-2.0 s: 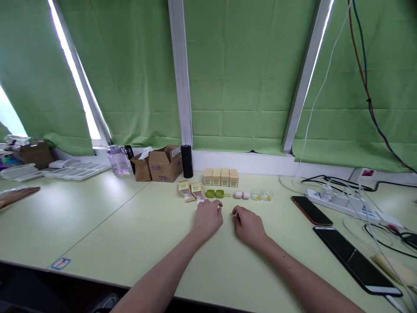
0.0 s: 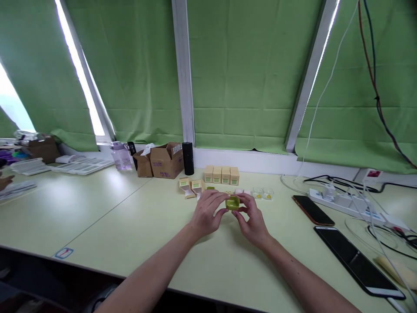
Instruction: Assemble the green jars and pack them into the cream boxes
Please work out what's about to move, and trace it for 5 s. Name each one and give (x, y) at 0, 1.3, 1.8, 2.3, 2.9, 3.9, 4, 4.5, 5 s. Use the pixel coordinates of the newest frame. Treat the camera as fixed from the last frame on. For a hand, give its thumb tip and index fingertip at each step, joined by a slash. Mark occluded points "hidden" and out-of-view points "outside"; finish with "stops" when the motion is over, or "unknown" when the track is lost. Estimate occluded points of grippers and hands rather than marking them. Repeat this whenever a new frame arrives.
green jar lid: (232, 203) (231, 205) (231, 207) (222, 198) (218, 194) (228, 201) (229, 202) (230, 206) (231, 207)
small yellow ring handle: (230, 192) (230, 192) (230, 192) (230, 192) hidden (235, 203) (236, 203) (234, 207) (235, 208)
left hand: (226, 208)/(230, 198) (220, 206)/(229, 194) (222, 209)/(236, 207) (222, 204)/(224, 193) (221, 201)/(217, 187) (231, 210)/(227, 195) (232, 211)/(227, 196) (234, 216)/(230, 200) (234, 217)/(231, 202)
right hand: (235, 210)/(236, 196) (233, 212)/(234, 200) (233, 215)/(233, 203) (240, 205)/(235, 200) (236, 199)/(229, 199) (236, 203)/(235, 201) (236, 205)/(235, 202) (238, 207)/(233, 206) (237, 207)/(234, 208)

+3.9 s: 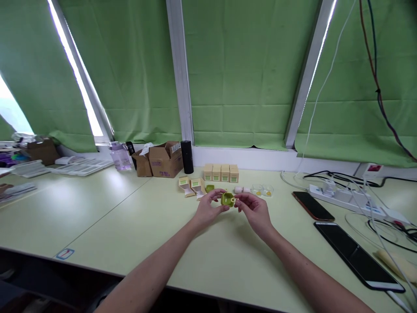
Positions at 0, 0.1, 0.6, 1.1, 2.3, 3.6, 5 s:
small yellow ring handle: (235, 201) (235, 201) (233, 204) (234, 205) hidden hidden (225, 203)
left hand: (231, 207)/(226, 193) (231, 208)/(227, 194) (233, 213)/(230, 198) (234, 215)/(231, 200) (231, 210)/(228, 196) (227, 204)/(226, 206) (226, 201)/(223, 206)
right hand: (236, 201)/(235, 199) (235, 202)/(235, 199) (237, 205)/(233, 204) (237, 204)/(233, 206) (239, 208)/(233, 200) stops

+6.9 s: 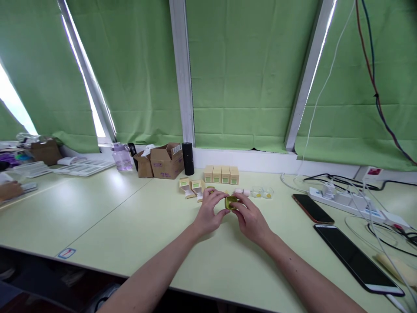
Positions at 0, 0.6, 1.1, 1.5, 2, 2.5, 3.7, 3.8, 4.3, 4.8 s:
green jar lid: (231, 203) (234, 201) (231, 207) (225, 197) (223, 194) (222, 193) (221, 195) (221, 196) (222, 197) (225, 200)
pale pink jar insert: (238, 190) (238, 190) (238, 190) (238, 190) (236, 189) (237, 186) (238, 198) (238, 198) (239, 199) (234, 200)
left hand: (229, 209)/(230, 196) (224, 209)/(230, 195) (227, 211)/(235, 200) (224, 204)/(223, 192) (225, 202)/(221, 190) (224, 200)/(221, 187) (224, 203)/(220, 189) (224, 203)/(220, 189) (227, 206)/(222, 191) (228, 209)/(225, 194)
right hand: (237, 209)/(229, 205) (240, 199)/(237, 204) (238, 201)/(236, 209) (246, 199)/(244, 198) (241, 194)/(235, 191) (240, 186)/(238, 186) (240, 199)/(241, 194) (239, 200)/(240, 194) (235, 201)/(237, 195) (235, 200)/(234, 197)

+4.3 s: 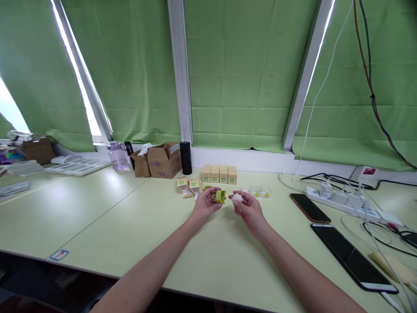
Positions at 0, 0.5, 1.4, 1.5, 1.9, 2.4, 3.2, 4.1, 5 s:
green jar lid: (220, 197) (222, 200) (225, 203) (225, 203) (226, 203) (222, 196) (223, 200) stops
small yellow ring handle: (214, 197) (216, 199) (218, 203) (218, 203) (220, 205) hidden hidden hidden hidden
pale pink jar insert: (237, 199) (232, 200) (231, 203) (232, 203) (231, 203) (226, 199) stops
left hand: (225, 205)/(220, 191) (226, 208)/(223, 194) (229, 212)/(225, 198) (229, 213)/(225, 199) (230, 213)/(225, 200) (222, 199)/(225, 195) (226, 203)/(230, 195) (228, 201)/(230, 195) (232, 205)/(230, 194)
right hand: (233, 201)/(235, 195) (232, 199)/(232, 197) (230, 200)/(229, 202) (230, 201)/(229, 202) (230, 200)/(229, 203) (229, 203)/(231, 196) (230, 208)/(223, 198) (230, 206)/(224, 196) (231, 207)/(224, 194)

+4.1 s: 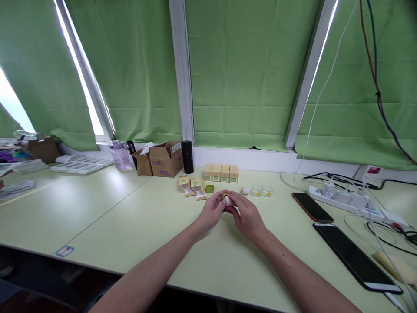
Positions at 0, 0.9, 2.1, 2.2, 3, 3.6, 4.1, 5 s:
green jar lid: (224, 197) (225, 199) (227, 198) (227, 198) (229, 198) (226, 199) (221, 189) (217, 187)
pale pink jar insert: (227, 201) (227, 201) (228, 200) (228, 201) hidden hidden (222, 195) (219, 192)
clear jar body: (256, 190) (256, 190) (256, 190) (256, 190) (256, 190) (256, 190) (255, 190) (231, 210)
left hand: (229, 200)/(231, 194) (233, 204)/(231, 193) (232, 202)/(231, 193) (231, 202)/(230, 192) (225, 206)/(230, 191) (226, 206)/(228, 193) (220, 191)/(222, 190) (215, 187)/(218, 192)
right hand: (232, 205)/(225, 195) (232, 206)/(226, 193) (233, 205)/(228, 190) (234, 204)/(228, 192) (236, 196)/(232, 196) (238, 193)/(234, 200) (262, 195)/(258, 186) (235, 216)/(230, 202)

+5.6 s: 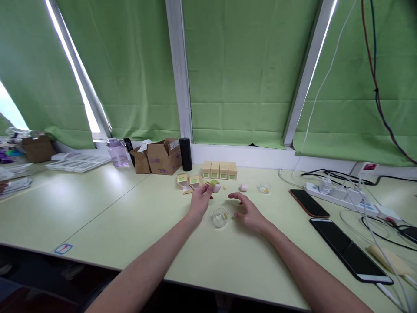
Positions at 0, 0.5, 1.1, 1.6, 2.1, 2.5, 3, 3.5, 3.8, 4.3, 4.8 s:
green jar lid: (214, 183) (215, 183) (218, 185) (223, 190) (225, 193) (225, 195) (225, 196) (230, 197) stops
small yellow ring handle: hidden hidden hidden (217, 188) (220, 190) (221, 190) (223, 191) (229, 192) hidden hidden hidden
pale pink jar insert: (216, 189) (217, 189) (219, 190) (225, 196) (227, 198) hidden hidden hidden (234, 198) stops
clear jar body: (220, 218) (223, 212) (228, 204) (230, 202) (229, 202) (229, 201) (229, 202) (231, 201) stops
left hand: (213, 184)/(216, 188) (213, 185)/(215, 190) (217, 186)/(218, 189) (223, 192)/(223, 191) (225, 194)/(224, 192) (227, 197)/(226, 194) (229, 199)/(227, 195) (226, 197)/(225, 191) (223, 193)/(225, 190) (229, 205)/(228, 191) (229, 204)/(230, 193)
right hand: (238, 215)/(230, 198) (233, 215)/(226, 216) (230, 209)/(231, 200) (231, 206)/(233, 196) (231, 206)/(233, 196) (230, 207)/(233, 197) (230, 207)/(233, 197) (233, 204)/(234, 191) (242, 196)/(237, 187) (241, 197)/(237, 190) (239, 199)/(237, 190)

